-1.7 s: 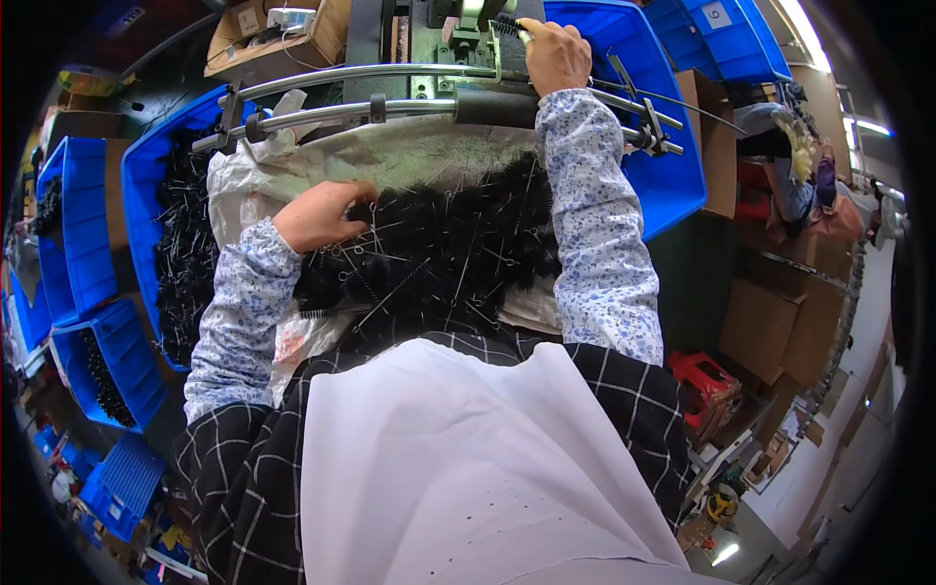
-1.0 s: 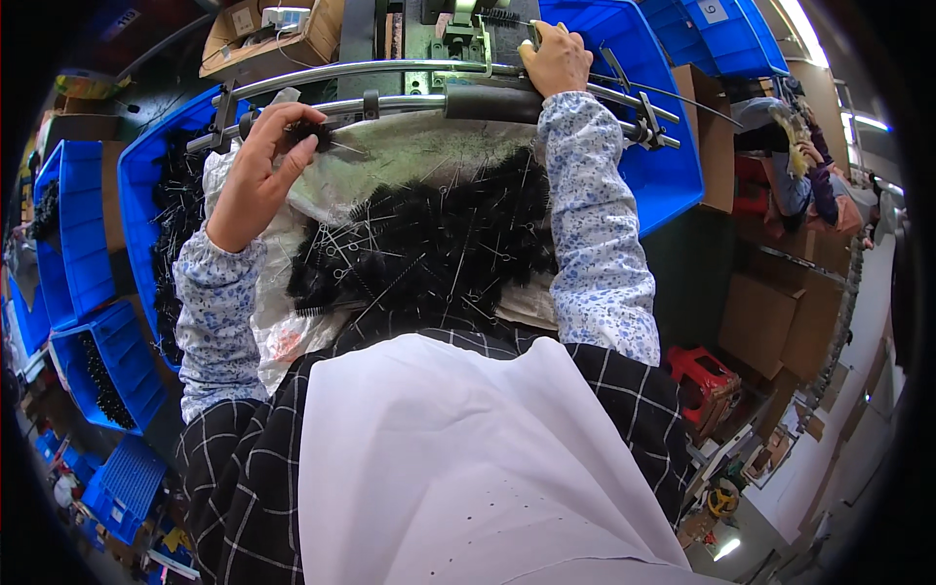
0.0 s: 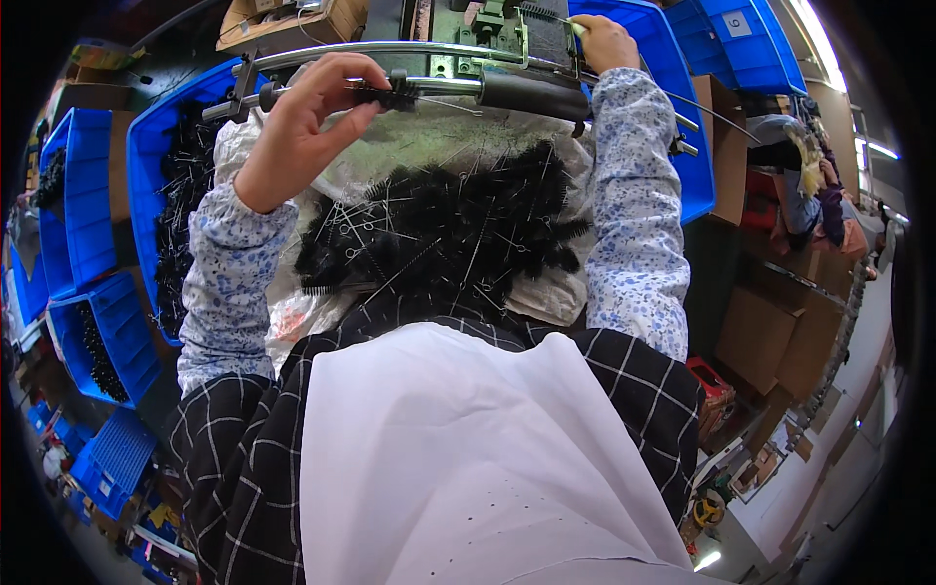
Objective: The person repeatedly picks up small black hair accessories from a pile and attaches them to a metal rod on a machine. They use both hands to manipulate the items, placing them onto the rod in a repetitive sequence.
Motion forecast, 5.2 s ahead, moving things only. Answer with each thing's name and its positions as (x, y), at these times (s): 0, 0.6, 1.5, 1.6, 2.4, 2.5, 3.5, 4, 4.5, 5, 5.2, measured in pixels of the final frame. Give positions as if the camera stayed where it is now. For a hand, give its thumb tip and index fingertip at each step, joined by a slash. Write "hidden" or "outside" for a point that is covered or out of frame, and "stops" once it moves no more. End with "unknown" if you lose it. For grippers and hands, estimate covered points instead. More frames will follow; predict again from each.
black bristle brush with wire stem: (389, 97) (494, 31) (533, 13) (533, 12) (535, 12) (537, 12) hidden hidden hidden hidden hidden
black bristle brush with wire stem: hidden hidden (370, 174) (362, 165) (333, 103) (350, 99) (534, 12) (524, 13) (529, 12) (485, 10) (515, 10)
black bristle brush with wire stem: hidden hidden hidden hidden hidden hidden hidden hidden (354, 169) (350, 150) (329, 150)
left hand: (372, 112)/(382, 82) (392, 133)/(393, 95) (380, 195)/(391, 160) (373, 186)/(382, 154) (326, 105)/(328, 75) (338, 103)/(339, 69) (394, 184)/(396, 162) (386, 203)/(386, 176) (356, 182)/(361, 154) (341, 168)/(361, 130) (321, 159)/(329, 129)
right hand: (587, 24)/(581, 19) (516, 51)/(517, 33) (553, 32)/(567, 12) (553, 36)/(569, 15) (553, 33)/(563, 18) (572, 23)/(576, 15) (548, 24)/(547, 8) (537, 22)/(536, 6) (547, 34)/(561, 14) (503, 25)/(516, 8) (533, 33)/(546, 12)

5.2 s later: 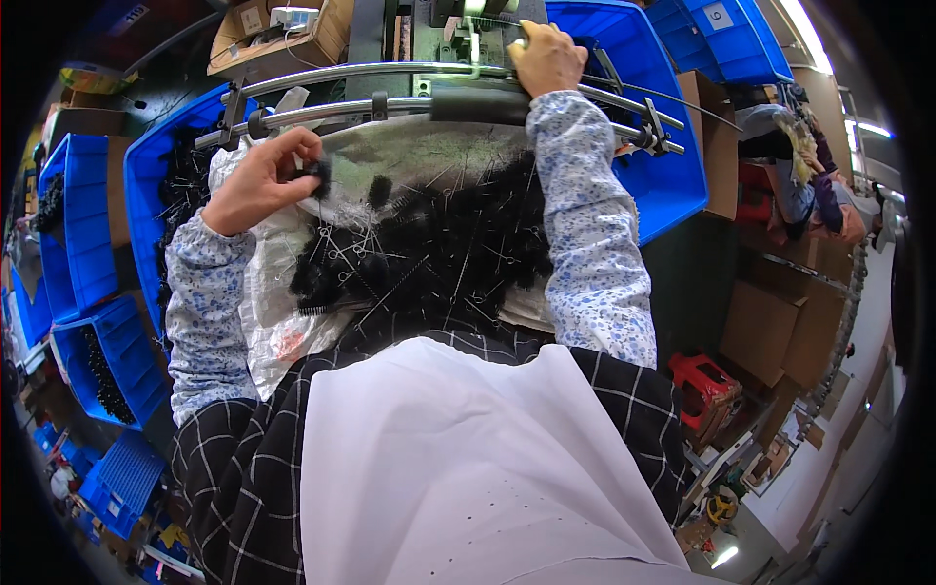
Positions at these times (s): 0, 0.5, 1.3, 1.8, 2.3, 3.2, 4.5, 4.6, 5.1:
black bristle brush with wire stem: (491, 22) (597, 21) hidden hidden hidden hidden hidden hidden hidden
black bristle brush with wire stem: (316, 175) (314, 142) (512, 25) (503, 25) (511, 24) (512, 23) hidden hidden hidden
black bristle brush with wire stem: hidden hidden (359, 142) (351, 150) (359, 152) (340, 126) (505, 25) stops
black bristle brush with wire stem: (380, 190) (380, 190) (380, 190) (380, 190) (380, 190) (380, 190) (378, 185) (370, 179) (351, 156)
left hand: (309, 185)/(315, 154) (303, 139)/(301, 110) (347, 146)/(345, 129) (342, 156)/(339, 138) (349, 158)/(348, 139) (329, 142)/(338, 116) (389, 194)/(375, 168) (380, 191)/(372, 164) (359, 166)/(355, 137)
right hand: (510, 44)/(522, 22) (620, 36)/(617, 27) (526, 31)/(522, 17) (521, 30)/(512, 18) (532, 44)/(548, 25) (529, 41)/(535, 28) (519, 31)/(513, 17) (516, 30)/(510, 15) (510, 28)/(513, 12)

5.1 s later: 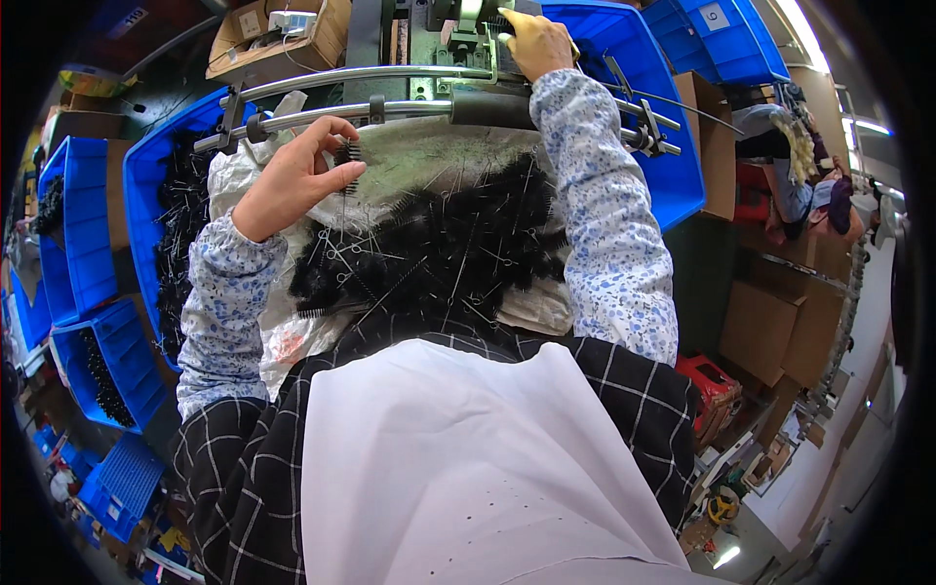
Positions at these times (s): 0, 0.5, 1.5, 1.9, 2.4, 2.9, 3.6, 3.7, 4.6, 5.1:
black bristle brush with wire stem: (497, 23) (478, 26) hidden hidden hidden hidden hidden hidden hidden hidden
black bristle brush with wire stem: (348, 159) (314, 146) (398, 134) (412, 99) (497, 28) (496, 28) (487, 31) (462, 29) (619, 22) hidden
black bristle brush with wire stem: hidden hidden hidden hidden hidden (343, 168) (342, 154) (344, 151) (393, 129) (508, 33)
left hand: (356, 169)/(352, 140) (330, 149)/(325, 120) (387, 151)/(393, 121) (403, 119)/(394, 83) (401, 237)/(404, 208) (354, 180)/(356, 157) (346, 167)/(349, 137) (348, 165)/(352, 135) (373, 138)/(376, 120) (321, 215)/(307, 183)
right hand: (505, 30)/(507, 14) (494, 47)/(506, 27) (613, 33)/(612, 23) (447, 97)/(444, 77) (514, 36)/(511, 23) (515, 36)/(508, 20) (505, 45)/(515, 29) (480, 42)/(491, 29) (602, 33)/(613, 15) (518, 46)/(515, 34)

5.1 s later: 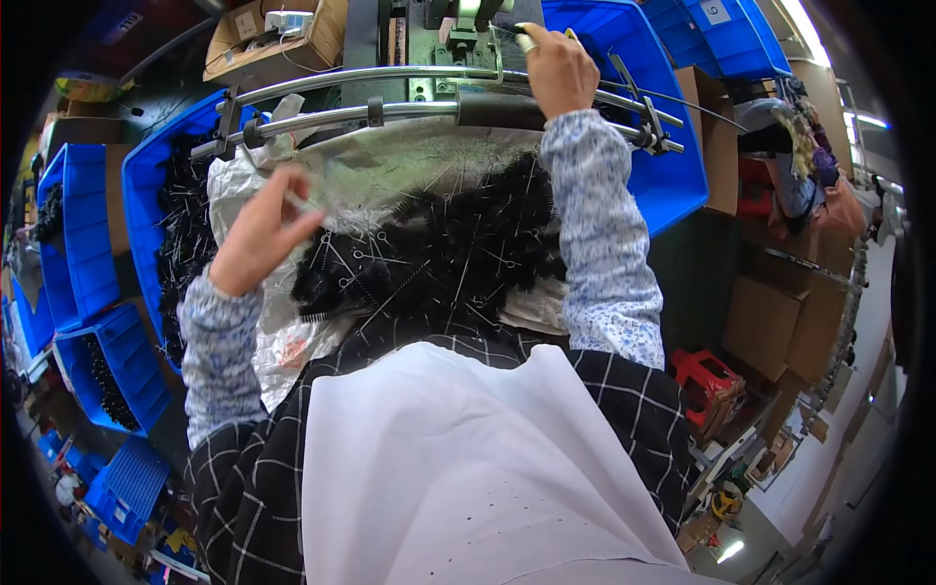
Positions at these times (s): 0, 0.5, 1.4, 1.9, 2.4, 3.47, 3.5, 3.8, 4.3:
black bristle brush with wire stem: (506, 31) (496, 26) (497, 22) (474, 24) (501, 23) hidden hidden hidden hidden
black bristle brush with wire stem: hidden (316, 284) (270, 227) (210, 178) (272, 153) (515, 28) (511, 27) (500, 25) (497, 21)
left hand: (321, 220)/(306, 188) (323, 285)/(319, 269) (275, 235)/(276, 206) (229, 180)/(221, 158) (259, 178)/(259, 143) (298, 234)/(293, 218) (308, 262)/(303, 242) (329, 293)/(319, 255) (314, 274)/(310, 238)
right hand: (516, 44)/(513, 32) (516, 32)/(512, 18) (515, 33)/(513, 16) (492, 42)/(504, 24) (511, 43)/(522, 23) (528, 42)/(526, 28) (527, 40)/(525, 25) (519, 34)/(515, 22) (514, 31)/(519, 12)

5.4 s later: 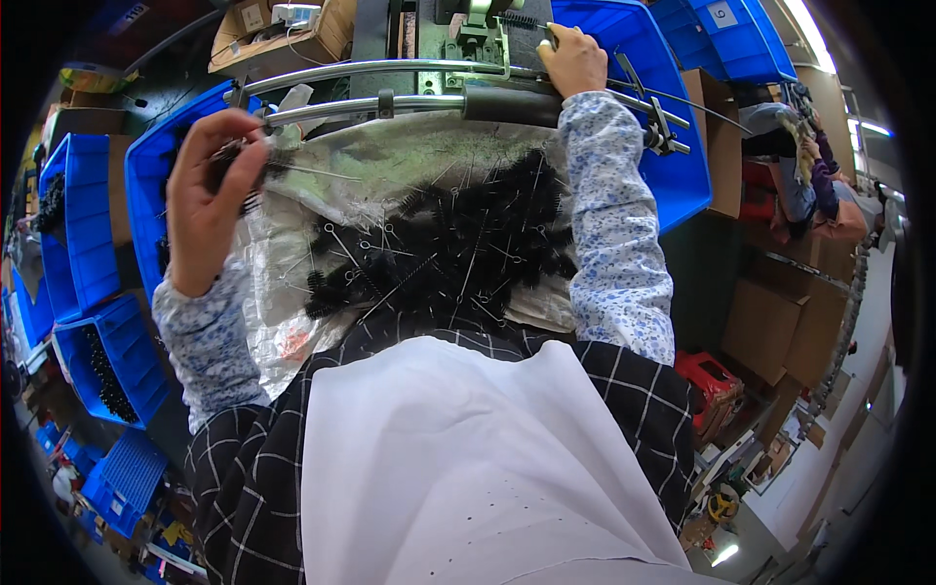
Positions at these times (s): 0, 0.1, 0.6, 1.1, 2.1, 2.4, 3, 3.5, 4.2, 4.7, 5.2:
black bristle brush with wire stem: (252, 159) (303, 149) (411, 118) (520, 25) (508, 16) (511, 21) (488, 23) (535, 22) hidden hidden hidden
black bristle brush with wire stem: hidden hidden hidden (314, 190) (323, 195) (308, 170) (311, 151) (363, 134) (526, 30) (513, 22) (512, 23)
left hand: (256, 144)/(253, 118) (307, 129)/(309, 101) (429, 120)/(419, 88) (329, 155)/(330, 144) (310, 186)/(320, 149) (279, 175)/(284, 124) (271, 156)/(286, 119) (321, 134)/(333, 102) (363, 250)/(371, 209) (364, 261)/(373, 240) (295, 217)/(307, 184)
right hand: (543, 38)/(551, 24) (563, 29)/(562, 19) (518, 82)/(505, 60) (542, 35)/(536, 20) (525, 30)/(528, 7) (530, 41)/(543, 23) (508, 38)/(521, 19) (585, 28)/(579, 21) (540, 39)/(536, 24) (525, 30)/(523, 17) (527, 41)/(541, 22)

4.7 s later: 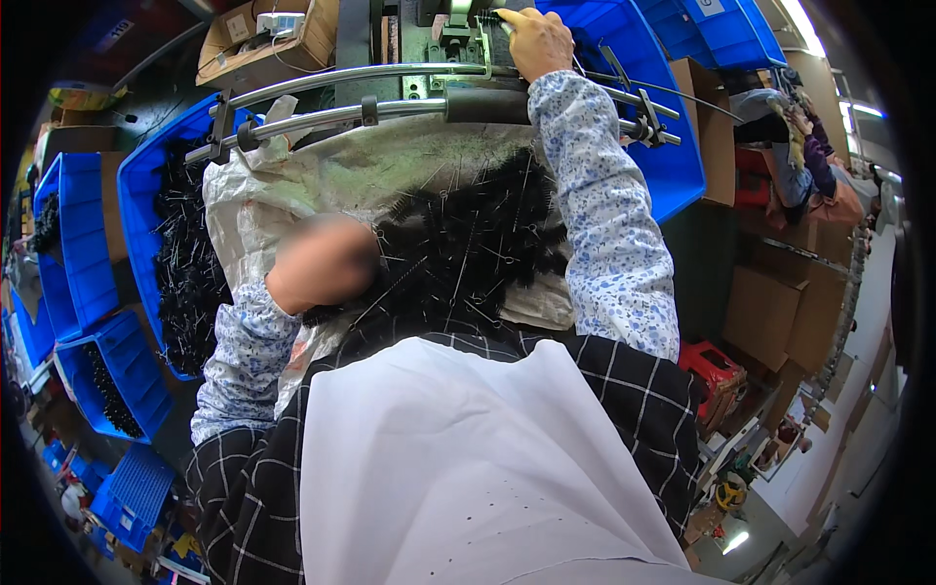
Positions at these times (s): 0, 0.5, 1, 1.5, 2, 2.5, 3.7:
black bristle brush with wire stem: (491, 20) (490, 22) (462, 23) (517, 21) hidden hidden hidden
black bristle brush with wire stem: hidden (300, 212) (285, 167) (367, 155) (413, 105) (494, 22) (467, 22)
black bristle brush with wire stem: hidden hidden hidden hidden hidden (356, 268) (305, 220)
left hand: (356, 268)/(364, 247) (285, 229)/(294, 197) (269, 188)/(267, 150) (338, 171)/(338, 144) (380, 160)/(359, 125) (372, 281)/(365, 242) (325, 213)/(323, 187)
right hand: (504, 28)/(501, 15) (506, 40)/(519, 19) (486, 37)/(498, 16) (556, 25)/(558, 23) (449, 112)/(433, 79) (510, 31)/(505, 13) (493, 37)/(503, 16)

